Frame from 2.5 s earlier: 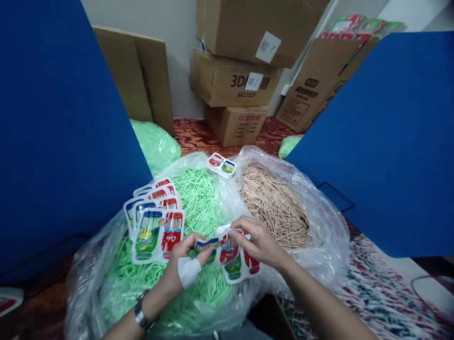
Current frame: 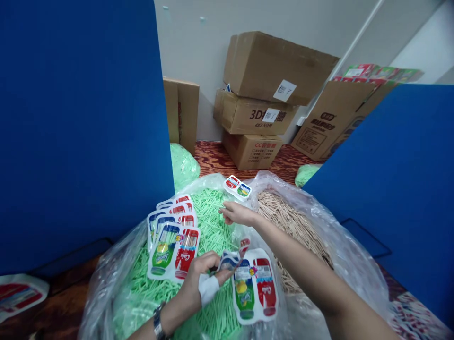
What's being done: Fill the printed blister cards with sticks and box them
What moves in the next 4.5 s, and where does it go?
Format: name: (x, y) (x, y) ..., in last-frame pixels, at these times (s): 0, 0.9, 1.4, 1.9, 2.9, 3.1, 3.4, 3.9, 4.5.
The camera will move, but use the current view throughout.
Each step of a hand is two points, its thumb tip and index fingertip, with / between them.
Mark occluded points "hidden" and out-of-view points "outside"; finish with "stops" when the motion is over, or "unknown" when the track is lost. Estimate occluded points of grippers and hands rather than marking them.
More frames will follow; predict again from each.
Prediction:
printed red and green blister card: (235, 257) (236, 263) (236, 267) (229, 258) (224, 261) (224, 254) (223, 246) (214, 242) (207, 253)
small bunch of green sticks: hidden (214, 207) (216, 219) (234, 205) (227, 251) hidden hidden hidden hidden
left hand: (228, 271)/(215, 279) (228, 279)/(216, 289) (228, 282)/(217, 291) (224, 274)/(217, 282) (225, 270)/(216, 277) unknown
right hand: (221, 210)/(224, 216) (213, 210)/(214, 209) (213, 223)/(212, 224) (231, 199)/(231, 204) (236, 246)/(228, 231) (243, 233)/(236, 217) (242, 229)/(243, 229) (231, 236)/(237, 237) (225, 243)/(230, 244)

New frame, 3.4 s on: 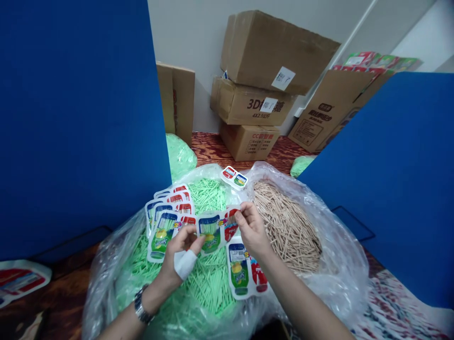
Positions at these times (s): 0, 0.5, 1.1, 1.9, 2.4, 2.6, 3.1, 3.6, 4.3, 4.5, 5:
printed red and green blister card: (219, 230) (210, 226) (204, 236) (174, 241) (174, 230) (174, 230) (169, 220) hidden hidden hidden hidden
stack of filled blister cards: (170, 217) (170, 217) (170, 217) (170, 217) (160, 216) (158, 216) (159, 213) (141, 224) (167, 215) (239, 221) (275, 243)
left hand: (203, 238)/(203, 236) (188, 240)/(189, 244) (193, 243)/(187, 240) (166, 239)/(159, 222) (162, 236)/(151, 215) (162, 236)/(152, 215) (160, 227)/(143, 208) (161, 238)/(125, 216) (170, 234)/(149, 203) (212, 238)/(195, 195) (245, 262)/(238, 221)
right hand: (237, 213)/(239, 214) (227, 220)/(232, 221) (221, 226)/(226, 228) (190, 228)/(192, 219) (186, 210)/(188, 200) (185, 209)/(186, 211) (184, 192)/(188, 185) (178, 204)/(175, 207) (176, 239)/(197, 194) (222, 239)/(236, 191) (256, 268)/(271, 231)

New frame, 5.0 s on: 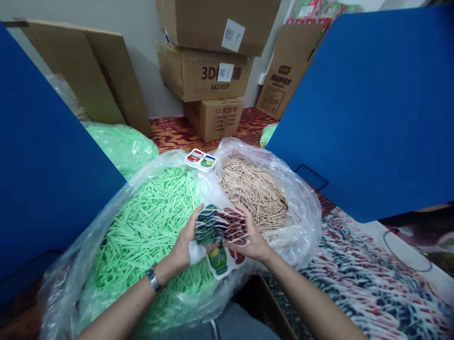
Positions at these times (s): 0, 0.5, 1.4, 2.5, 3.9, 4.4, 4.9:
stack of filled blister cards: (221, 226) (223, 239) (225, 239) (227, 243) outside outside outside
left hand: (215, 244)/(203, 208) (214, 255)/(200, 216) (215, 252)/(211, 228) (215, 255)/(214, 231) outside/(401, 335) unknown
right hand: (225, 247)/(235, 209) (226, 264)/(240, 211) (238, 261)/(247, 230) (243, 258)/(248, 232) outside outside outside

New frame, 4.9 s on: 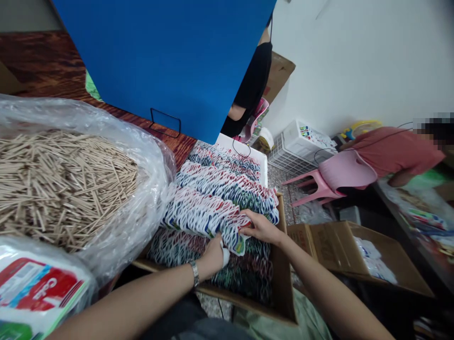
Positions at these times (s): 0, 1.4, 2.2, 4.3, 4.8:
stack of filled blister cards: (235, 231) (229, 228) (232, 225) (214, 237) hidden
left hand: (233, 249)/(232, 240) (222, 244)/(212, 230) (224, 227)/(222, 227) (184, 232)/(187, 203) outside
right hand: (242, 231)/(239, 217) (242, 226)/(245, 216) (243, 227)/(247, 215) (253, 220)/(254, 208) (70, 288)/(48, 280)

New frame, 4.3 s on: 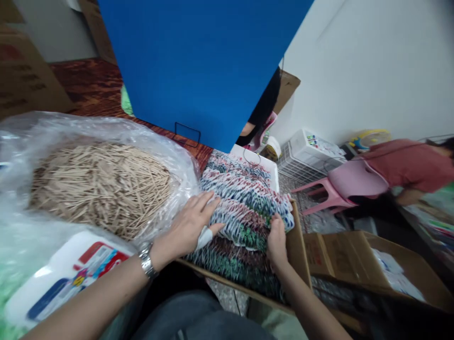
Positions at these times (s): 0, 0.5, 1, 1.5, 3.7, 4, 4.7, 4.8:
printed red and green blister card: (75, 283) (75, 283) (90, 285) (54, 288) outside outside outside outside
left hand: (222, 225)/(222, 201) outside/(88, 308) (89, 328)/(91, 302) (45, 326)/outside outside/(31, 298) outside/(28, 307) outside/(31, 302) outside/(30, 303)
right hand: (274, 221)/(273, 210) (142, 262)/(127, 254) (90, 261)/(92, 246) (25, 262)/(47, 260) (84, 183)/(88, 176) (69, 179)/(83, 180) (67, 194)/(89, 190) (62, 202)/(84, 197)

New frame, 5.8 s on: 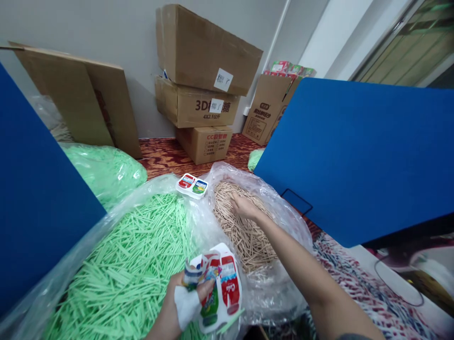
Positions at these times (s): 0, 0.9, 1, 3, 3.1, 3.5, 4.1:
printed red and green blister card: (201, 271) (199, 263) (199, 259) (192, 278) (192, 278) (190, 280) (178, 272)
small bunch of tan sticks: (233, 201) (231, 215) (230, 213) hidden hidden hidden hidden
left hand: (214, 281)/(215, 275) (211, 271)/(199, 275) (210, 270)/(198, 274) unknown
right hand: (231, 202)/(232, 202) (230, 205)/(226, 210) (231, 207)/(225, 210) (178, 214)/(175, 215) (179, 213)/(176, 215) (177, 214)/(178, 215) (162, 214)/(162, 219)

